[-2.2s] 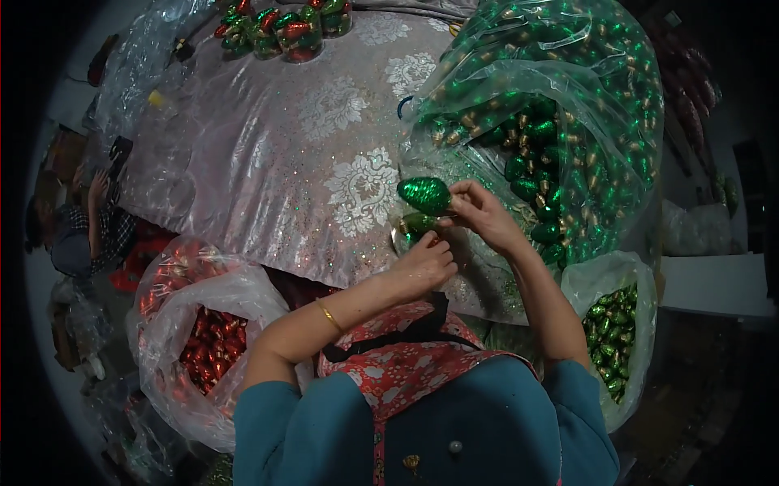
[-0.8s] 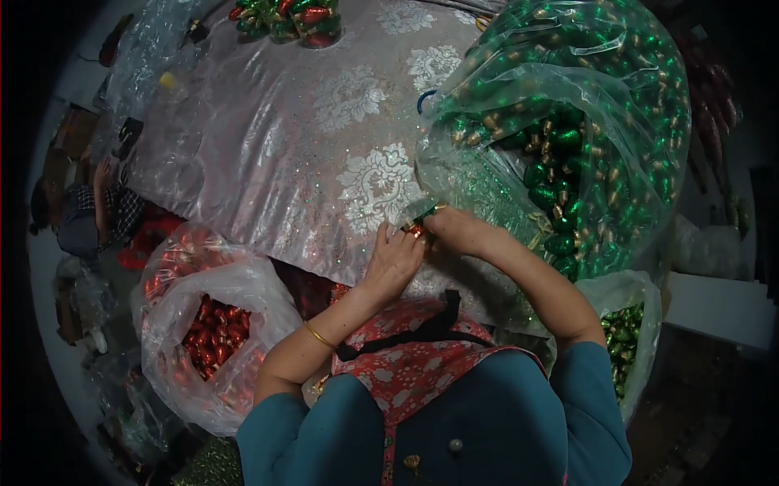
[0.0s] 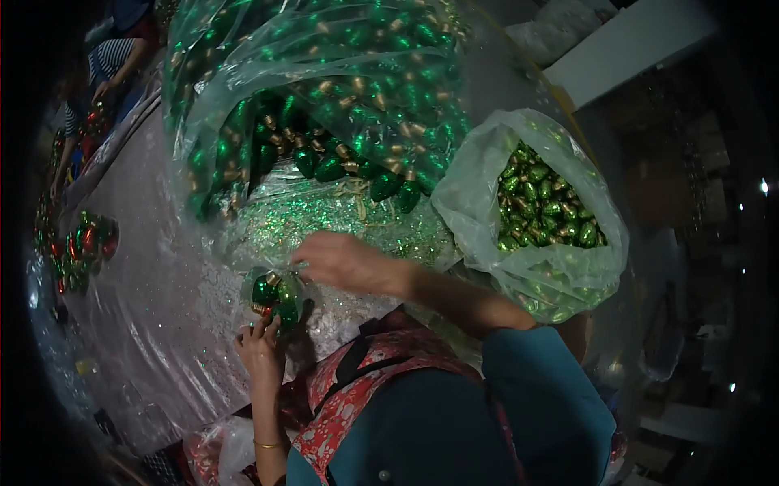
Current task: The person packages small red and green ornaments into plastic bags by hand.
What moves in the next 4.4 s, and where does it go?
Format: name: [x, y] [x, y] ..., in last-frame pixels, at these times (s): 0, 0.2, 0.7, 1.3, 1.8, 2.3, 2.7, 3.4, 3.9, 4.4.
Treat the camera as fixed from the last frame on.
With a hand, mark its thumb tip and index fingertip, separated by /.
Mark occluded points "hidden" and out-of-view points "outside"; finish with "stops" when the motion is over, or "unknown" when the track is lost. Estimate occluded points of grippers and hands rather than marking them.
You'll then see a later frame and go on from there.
clear plastic tub: [279, 301] [271, 308] [276, 303] [281, 303] [272, 310] [271, 314] [276, 316] [252, 354] [269, 313] [267, 309]
lime green bulb ornament: hidden hidden hidden [267, 308] [255, 315] [258, 313] [267, 306] [243, 349] [254, 312] [255, 311]
red bulb ornament: hidden hidden hidden hidden hidden hidden hidden [222, 433] [255, 310] [248, 295]
left hand: [276, 342]/[276, 320] [270, 351]/[268, 328] [278, 348]/[278, 326] [281, 333]/[282, 316] [284, 327]/[284, 319] [291, 333]/[282, 320] [267, 448]/[268, 449] [229, 424]/[217, 418] [299, 329]/[274, 314] [299, 333]/[283, 320]
right hand: [305, 273]/[297, 262] [490, 183]/[491, 182] [521, 205]/[522, 199] [272, 288]/[262, 280] [264, 303]/[261, 300] [273, 299]/[254, 303] [273, 294]/[259, 294] [250, 345]/[231, 329] [268, 292]/[252, 282] [274, 305]/[276, 299]

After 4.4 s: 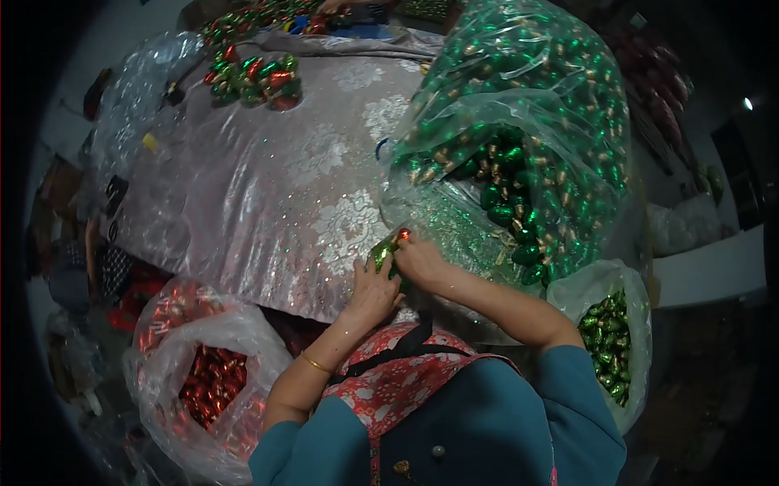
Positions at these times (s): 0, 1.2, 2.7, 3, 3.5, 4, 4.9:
dark green bulb ornament: hidden [478, 206] [391, 235] [387, 241] [378, 236] [373, 236] [387, 233]
left hand: [398, 298]/[395, 279] [398, 267]/[390, 247] [373, 254]/[380, 219] [383, 253]/[386, 224] [368, 238]/[375, 224] [364, 244]/[371, 220] [384, 241]/[384, 216]
right hand: [402, 263]/[406, 261] [481, 211]/[486, 191] [405, 239]/[398, 224] [398, 252]/[391, 228] [404, 260]/[415, 227] [562, 353]/[569, 348] [579, 275]/[565, 266]

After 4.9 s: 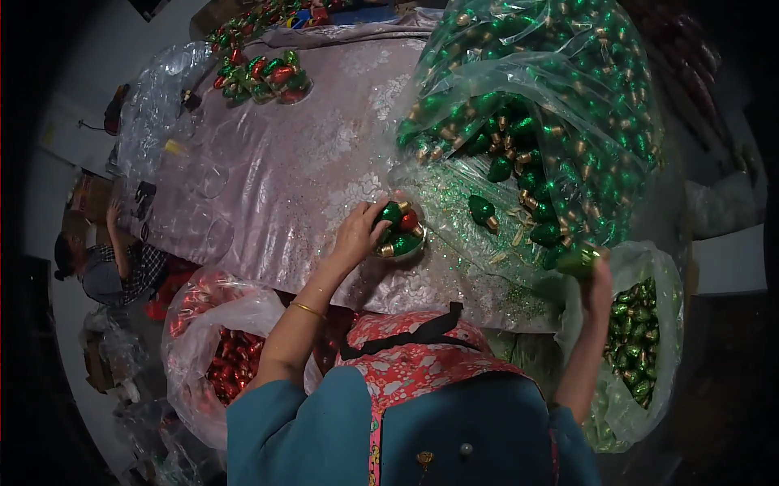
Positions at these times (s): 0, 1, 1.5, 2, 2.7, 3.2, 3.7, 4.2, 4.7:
clear plastic tub: [399, 234] [403, 234] [421, 227] [408, 236] [407, 236] [403, 235] [389, 240] [396, 237] [396, 237]
dark green bulb ornament: [389, 215] [394, 214] [413, 213] [406, 218] [401, 219] [394, 221] [380, 226] stops
lime green bulb ornament: [578, 261] hidden hidden hidden hidden hidden hidden [409, 222] [409, 222]
red bulb ornament: hidden hidden hidden hidden hidden hidden [354, 213] [357, 115] [357, 115]
left hand: [387, 223]/[385, 199] [394, 223]/[391, 198] [235, 334]/[234, 332] [264, 368]/[260, 367] [267, 369]/[255, 361] [240, 355]/[226, 355] [309, 257]/[303, 249] [347, 199]/[336, 175] [365, 147]/[361, 120]
right hand: [600, 256]/[585, 246] [415, 235]/[398, 209] [441, 236]/[413, 197] [437, 241]/[407, 198] [430, 246]/[405, 203] [422, 247]/[402, 205] [397, 238]/[390, 212] [450, 226]/[449, 212] [500, 277]/[504, 269]

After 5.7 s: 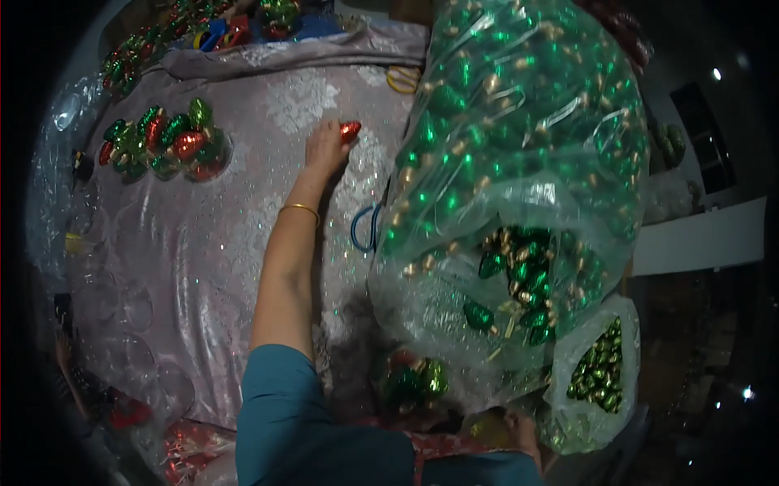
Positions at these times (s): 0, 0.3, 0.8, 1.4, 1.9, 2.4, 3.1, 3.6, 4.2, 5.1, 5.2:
clear plastic tub: [411, 382] [411, 382] [413, 380] [403, 369] [400, 364] [382, 351] [269, 111] [273, 104] stops
dark green bulb ornament: [402, 385] [402, 385] [402, 385] [394, 363] [395, 363] [364, 348] [248, 96] [253, 84] [253, 84] hidden hidden
lime green bulb ornament: [435, 379] [435, 379] [435, 379] hidden hidden [398, 339] [274, 76] [278, 66] hidden hidden hidden
red bulb ornament: [348, 131] [430, 301] [445, 423] [411, 410] [407, 407] [377, 385] [268, 95] [278, 81] [278, 81] hidden hidden
dark green bulb ornament: [480, 317] [480, 317] [480, 317] [480, 317] [480, 317] [480, 317] [480, 317] [480, 317] [471, 302] [419, 363] [419, 363]
clear plastic tub: hidden hidden hidden hidden hidden [131, 311] [131, 311] [134, 300] [424, 393] [451, 379] [451, 379]
left hand: [346, 143]/[337, 126] [421, 303]/[413, 260] [399, 411]/[392, 390] [401, 397]/[402, 382] [398, 394]/[403, 379] [369, 387]/[365, 370] [257, 165]/[235, 131] [137, 297]/[123, 287] [398, 411]/[402, 406] [411, 409]/[423, 399] [410, 411]/[422, 398]
right hand: [506, 418]/[509, 415] [497, 346]/[500, 322] [445, 398]/[442, 377] [414, 385]/[415, 374] [413, 378]/[402, 349] [409, 367]/[408, 337] [439, 362]/[443, 341] [462, 344]/[463, 330] [477, 316]/[480, 298] [582, 378]/[586, 376] [576, 386]/[578, 383]

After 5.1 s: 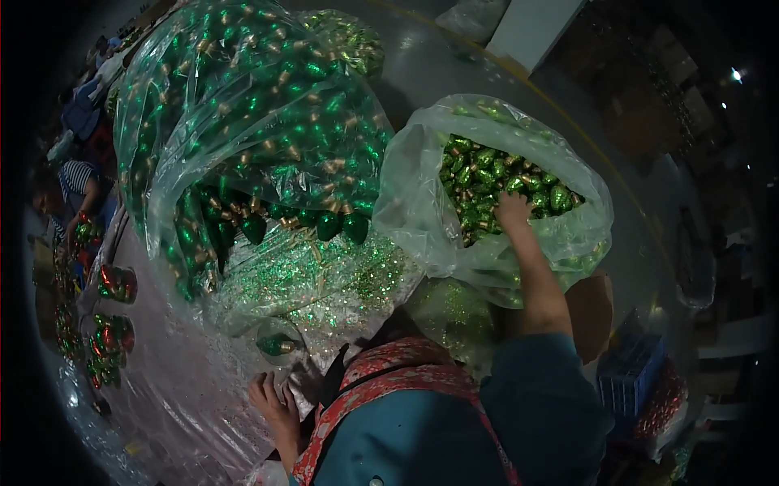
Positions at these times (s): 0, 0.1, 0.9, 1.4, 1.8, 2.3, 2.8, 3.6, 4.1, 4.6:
lime green bulb ornament: hidden hidden [253, 353] [276, 360] stops
red bulb ornament: hidden hidden hidden hidden hidden hidden [251, 417] [272, 335] [285, 330] [285, 336]
left hand: [281, 385]/[271, 373] [284, 386]/[270, 372] [298, 382]/[287, 364] [263, 435]/[244, 433] outside [341, 479]/[342, 485] [259, 435]/[251, 431] [296, 385]/[288, 376] [297, 381]/[289, 376] [299, 386]/[293, 381]
right hand: [500, 208]/[503, 201] [512, 217]/[514, 212] [260, 342]/[248, 340] [248, 330]/[242, 325] [240, 286]/[242, 286] [244, 316]/[246, 314] [253, 386]/[239, 376] [271, 331]/[271, 327] [285, 327]/[283, 320] [289, 333]/[290, 328]

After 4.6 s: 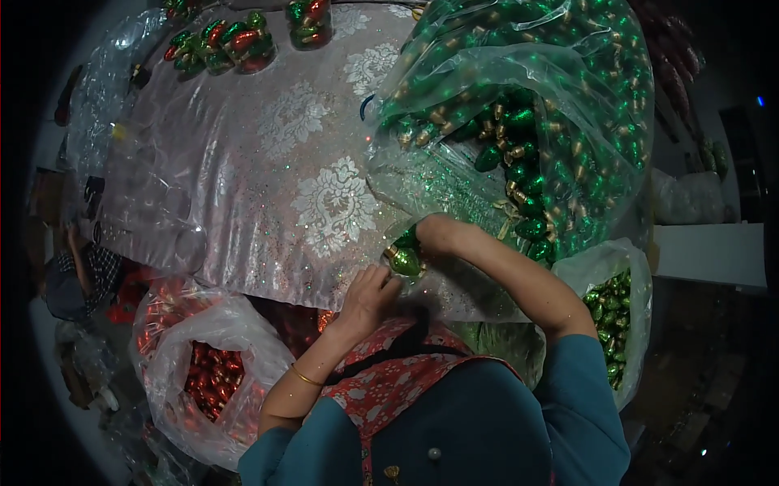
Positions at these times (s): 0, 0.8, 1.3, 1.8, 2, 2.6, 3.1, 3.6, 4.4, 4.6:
clear plastic tub: [410, 249] [417, 244] [400, 235] [401, 239] [401, 238] [402, 241] [407, 253] [388, 262] [403, 259] [406, 255]
lime green bulb ornament: [403, 259] [400, 254] [382, 230] hidden hidden hidden hidden hidden hidden hidden
dark green bulb ornament: [488, 159] [467, 154] [400, 225] [397, 231] [399, 229] [397, 243] [415, 270] stops
lime green bulb ornament: hidden hidden hidden hidden hidden hidden hidden hidden [590, 270] [442, 258]
left hand: [393, 294]/[396, 287] [387, 296]/[394, 274] [382, 267]/[391, 245] [381, 259]/[384, 255] [378, 257]/[384, 253] [383, 261]/[384, 259] [375, 267]/[386, 259] [360, 285]/[371, 271] [374, 278]/[385, 264] [382, 277]/[387, 266]
right hand: [426, 247]/[427, 244] [465, 167]/[467, 147] [399, 242]/[409, 218] [407, 250]/[406, 227] [413, 248]/[411, 226] [403, 258]/[396, 240] [501, 248]/[500, 220] [573, 321]/[571, 321] [598, 275]/[598, 258] [452, 271]/[442, 239]

